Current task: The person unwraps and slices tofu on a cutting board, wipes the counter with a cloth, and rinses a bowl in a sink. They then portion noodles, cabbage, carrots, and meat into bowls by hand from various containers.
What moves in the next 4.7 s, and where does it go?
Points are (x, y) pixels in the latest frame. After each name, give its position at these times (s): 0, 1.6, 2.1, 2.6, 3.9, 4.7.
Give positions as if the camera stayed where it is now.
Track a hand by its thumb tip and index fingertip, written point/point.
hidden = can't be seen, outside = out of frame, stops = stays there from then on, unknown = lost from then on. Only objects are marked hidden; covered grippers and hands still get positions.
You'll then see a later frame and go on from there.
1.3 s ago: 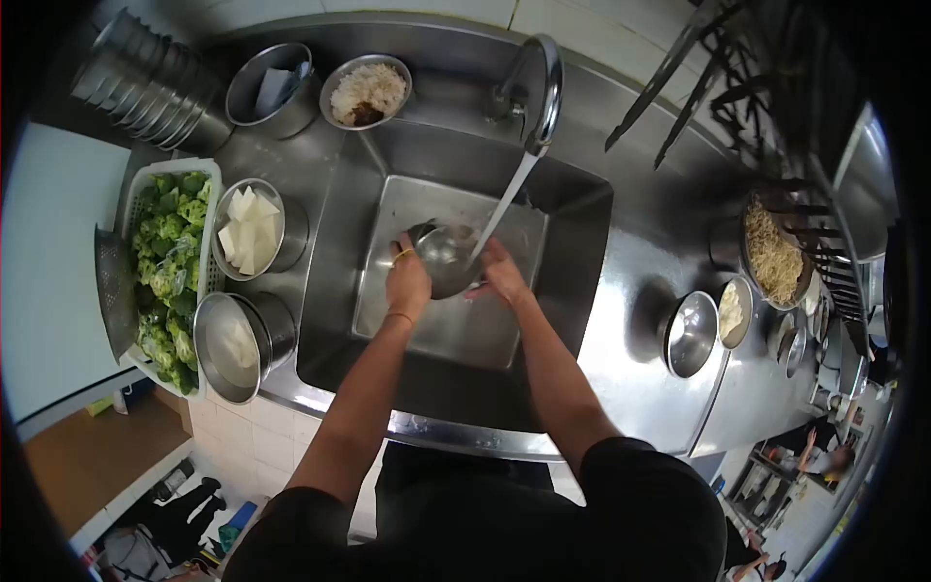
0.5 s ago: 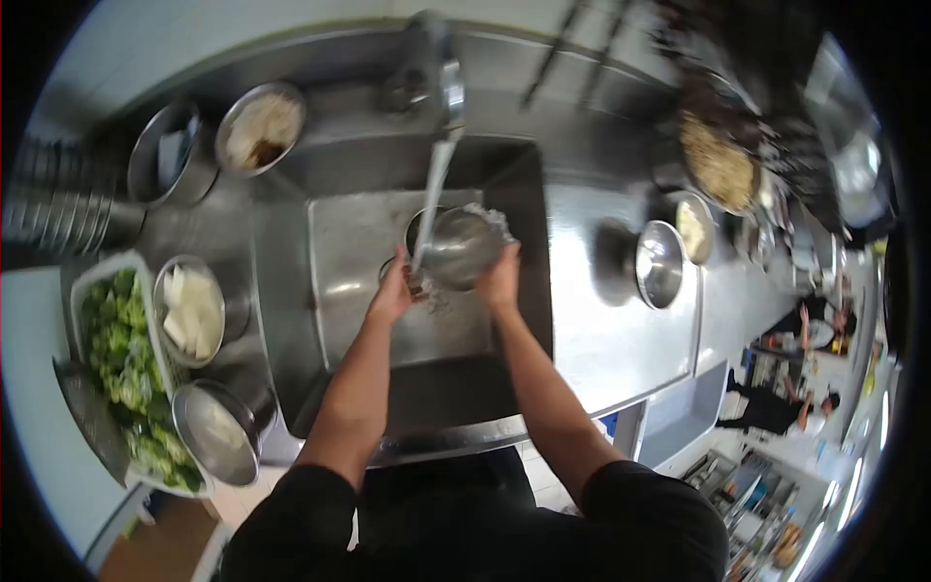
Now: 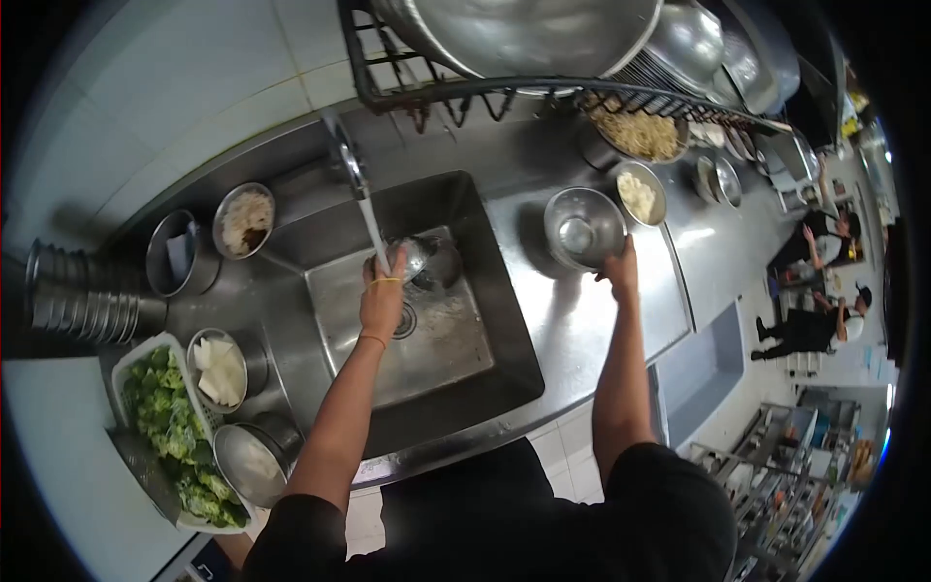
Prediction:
steel mixing bowl: hidden (401, 442) hidden hidden (629, 463) (734, 552)
steel mixing bowl: (406, 262) hidden hidden hidden (653, 442) (759, 536)
steel mixing bowl: (585, 228) (687, 37) hidden hidden hidden hidden
white plastic noodle basket: hidden hidden (629, 547) (629, 547) (623, 530) outside
left hand: (383, 284)/(390, 249) (388, 460)/(396, 428) unknown
right hand: (601, 251)/(610, 231) outside unknown

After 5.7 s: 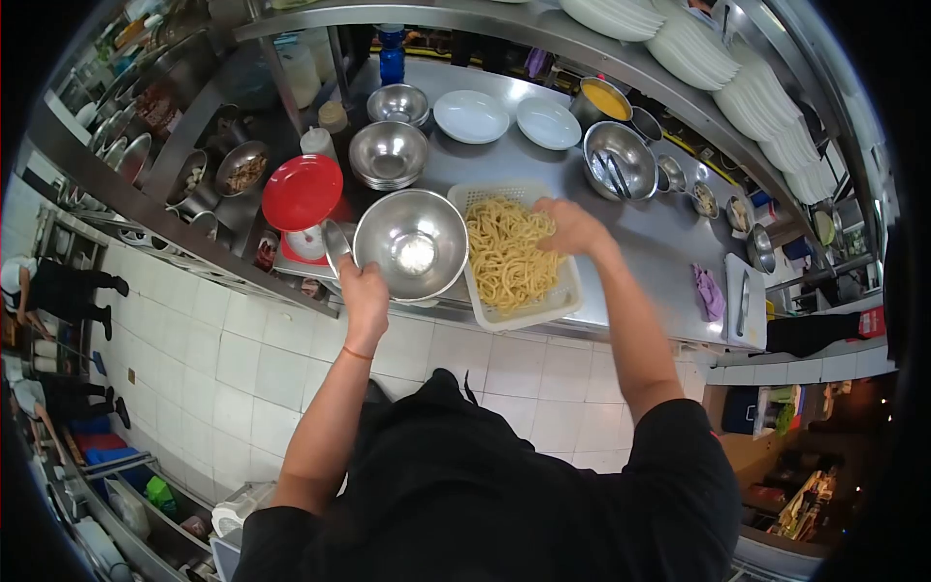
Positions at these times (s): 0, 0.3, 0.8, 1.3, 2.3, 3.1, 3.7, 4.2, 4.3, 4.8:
steel mixing bowl: (410, 244) (405, 251) (409, 247) (399, 247) (494, 207) (473, 226) (459, 220) (478, 221) (479, 220) (486, 203)
steel mixing bowl: (336, 247) (317, 247) (325, 244) (314, 244) (407, 196) (407, 217) (406, 226) (405, 234) stops
handful of yellow noodles: (511, 250) (503, 248) (519, 227) (502, 251) (599, 95) (455, 220) (452, 220) (449, 221) (452, 220) (463, 206)
left hand: (372, 262)/(368, 249) (367, 270)/(351, 248) (364, 262)/(352, 239) (354, 260)/(342, 237) (458, 209)/(450, 200) (431, 223)/(433, 200) (421, 214)/(426, 187) (436, 215)/(437, 187) (440, 213)/(442, 185) (443, 196)/(447, 168)
right hand: (542, 246)/(530, 215) (527, 264)/(514, 240) (566, 219)/(556, 197) (529, 257)/(513, 235) (656, 44)/(641, 24) (506, 262)/(503, 190) (534, 244)/(535, 236) (520, 184)/(519, 171) (517, 179)/(512, 170) (529, 137)/(501, 135)

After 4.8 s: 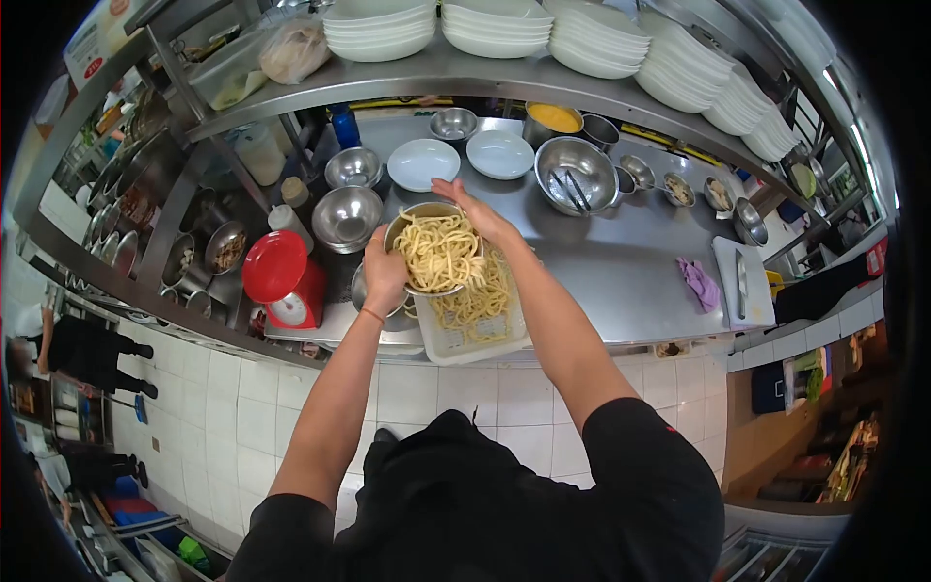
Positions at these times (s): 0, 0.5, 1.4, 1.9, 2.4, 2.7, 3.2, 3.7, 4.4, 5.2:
steel mixing bowl: (435, 249) (429, 252) (423, 257) (330, 269) (257, 277) (253, 278) (255, 278) (254, 275) (455, 181) (472, 195)
white plastic noodle basket: (474, 300) (474, 300) (474, 300) (474, 300) (474, 300) (474, 300) (474, 300) (474, 300) (472, 293) (484, 343)
handful of yellow noodles: (439, 250) (430, 250) (424, 259) (327, 274) (252, 280) (250, 284) (248, 284) (255, 275) (456, 183) (472, 194)
left hand: (393, 251)/(393, 224) (403, 267)/(389, 238) (389, 269)/(386, 236) (301, 283)/(302, 265) (241, 291)/(246, 282) (241, 290)/(245, 283) (237, 290)/(240, 283) (247, 296)/(247, 277) (431, 195)/(436, 186) (449, 384)/(448, 371)
right hand: (458, 178)/(439, 181) (488, 209)/(473, 200) (460, 225)/(458, 237) (339, 233)/(330, 233) (262, 253)/(259, 243) (265, 284)/(246, 262) (257, 289)/(243, 257) (292, 239)/(304, 225) (526, 320)/(527, 306) (530, 281)/(527, 275)

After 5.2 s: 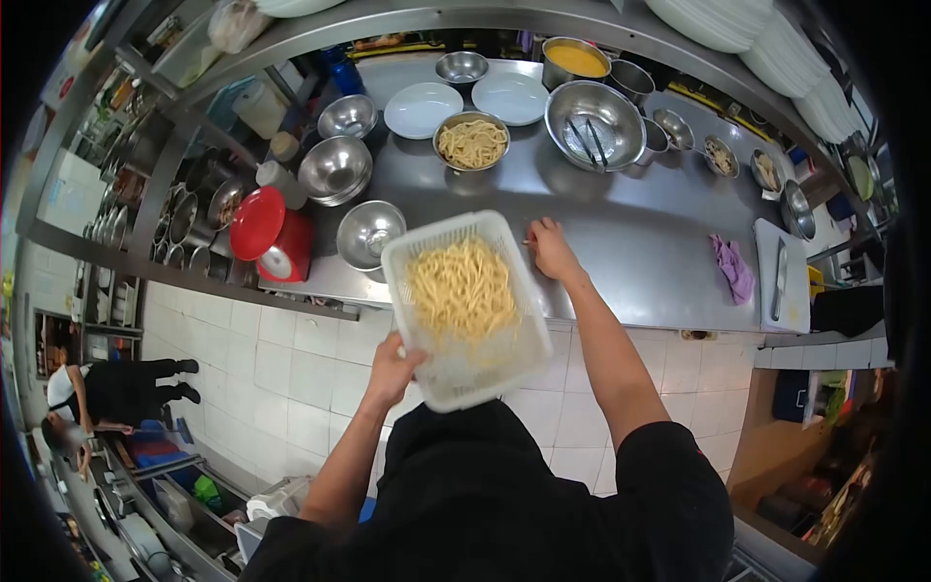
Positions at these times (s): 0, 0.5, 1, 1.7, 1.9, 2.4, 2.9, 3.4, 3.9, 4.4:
white plastic noodle basket: (465, 308) (423, 403) (407, 373) (402, 302) (371, 319) stops
steel bowl of chopped cabbage: hidden hidden (337, 305) (381, 256) (372, 261) (349, 295) (391, 242) (371, 256) (363, 264) (369, 297)
left hand: (421, 351)/(423, 336) (388, 431)/(393, 423) (383, 400)/(387, 395) (381, 308)/(378, 309) (340, 316)/(343, 312) (317, 313)/(314, 302) (358, 254)/(358, 253) (349, 276)/(347, 272) (336, 288)/(335, 281) (349, 313)/(350, 300)
right hand: (532, 242)/(529, 235) (411, 326)/(407, 310) (405, 337)/(392, 335) (400, 259)/(402, 258) (380, 257)/(380, 253) (371, 243)/(375, 233) (361, 250)/(360, 236) (360, 245)/(360, 233) (364, 230)/(365, 219) (369, 306)/(354, 302)

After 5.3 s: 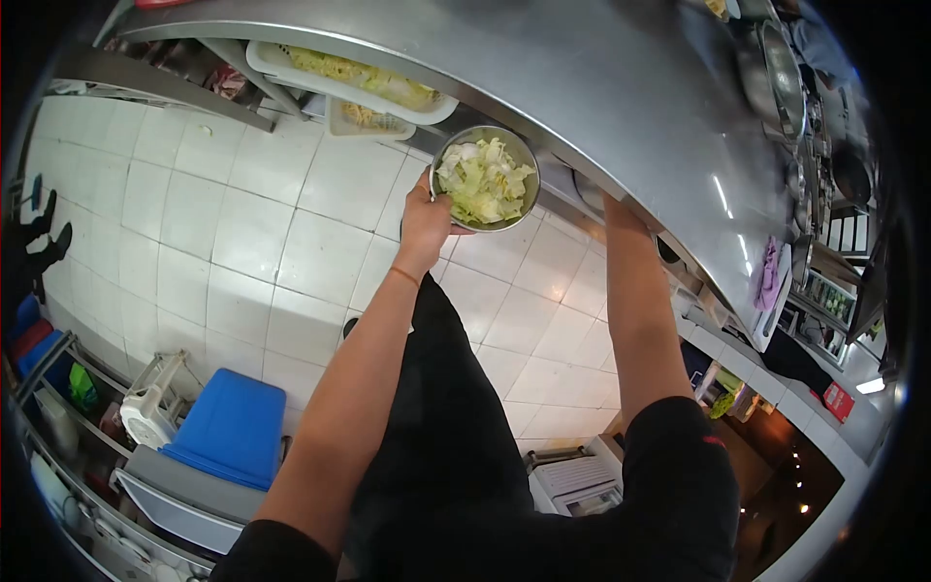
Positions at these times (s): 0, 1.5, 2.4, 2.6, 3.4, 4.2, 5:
steel mixing bowl: hidden outside outside outside (531, 47) hidden hidden
steel bowl of chopped cabbage: (484, 179) (422, 265) (455, 247) (558, 235) (711, 51) (687, 31) (687, 31)
handful of shredded carrot: hidden (428, 257) (465, 241) (563, 236) (701, 35) (687, 23) (687, 23)
left hand: (450, 193)/(451, 166) (399, 273)/(403, 243) (446, 257)/(453, 228) (563, 247)/(555, 215) (465, 13)/outside unknown
right hand: (611, 131)/(618, 119) (543, 173)/(541, 167) (533, 263)/(523, 244) (680, 271)/(667, 246) (785, 29)/(793, 19) unknown

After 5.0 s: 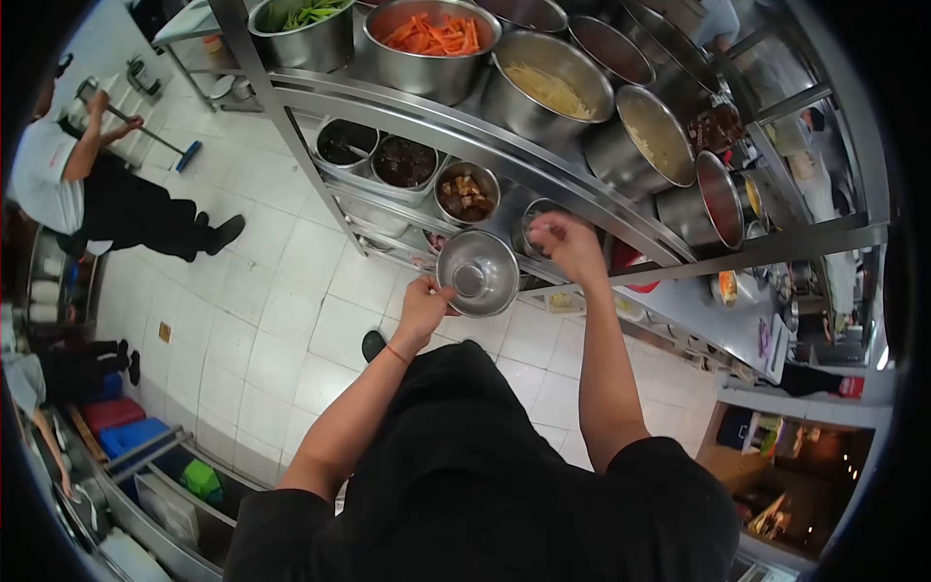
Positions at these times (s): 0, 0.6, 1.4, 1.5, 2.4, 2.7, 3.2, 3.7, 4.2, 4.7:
steel mixing bowl: (477, 274) (426, 271) (439, 264) (443, 264) (450, 268) (452, 265) (466, 205) (470, 195) (458, 205) (453, 198)
left hand: (452, 282)/(444, 287) (394, 279)/(387, 284) (417, 282)/(410, 289) (422, 283)/(416, 291) (428, 292)/(420, 302) (421, 286)/(416, 299) (439, 222)/(436, 237) (442, 210)/(439, 226) (419, 215)/(423, 236) (420, 214)/(420, 236)
right hand: (537, 233)/(533, 227) (468, 190)/(460, 182) (461, 194)/(459, 187) (455, 194)/(452, 188) (458, 220)/(450, 215) (491, 121)/(482, 108) (509, 129)/(506, 112) (486, 169)/(483, 162) (503, 65)/(513, 56) (514, 86)/(522, 76)

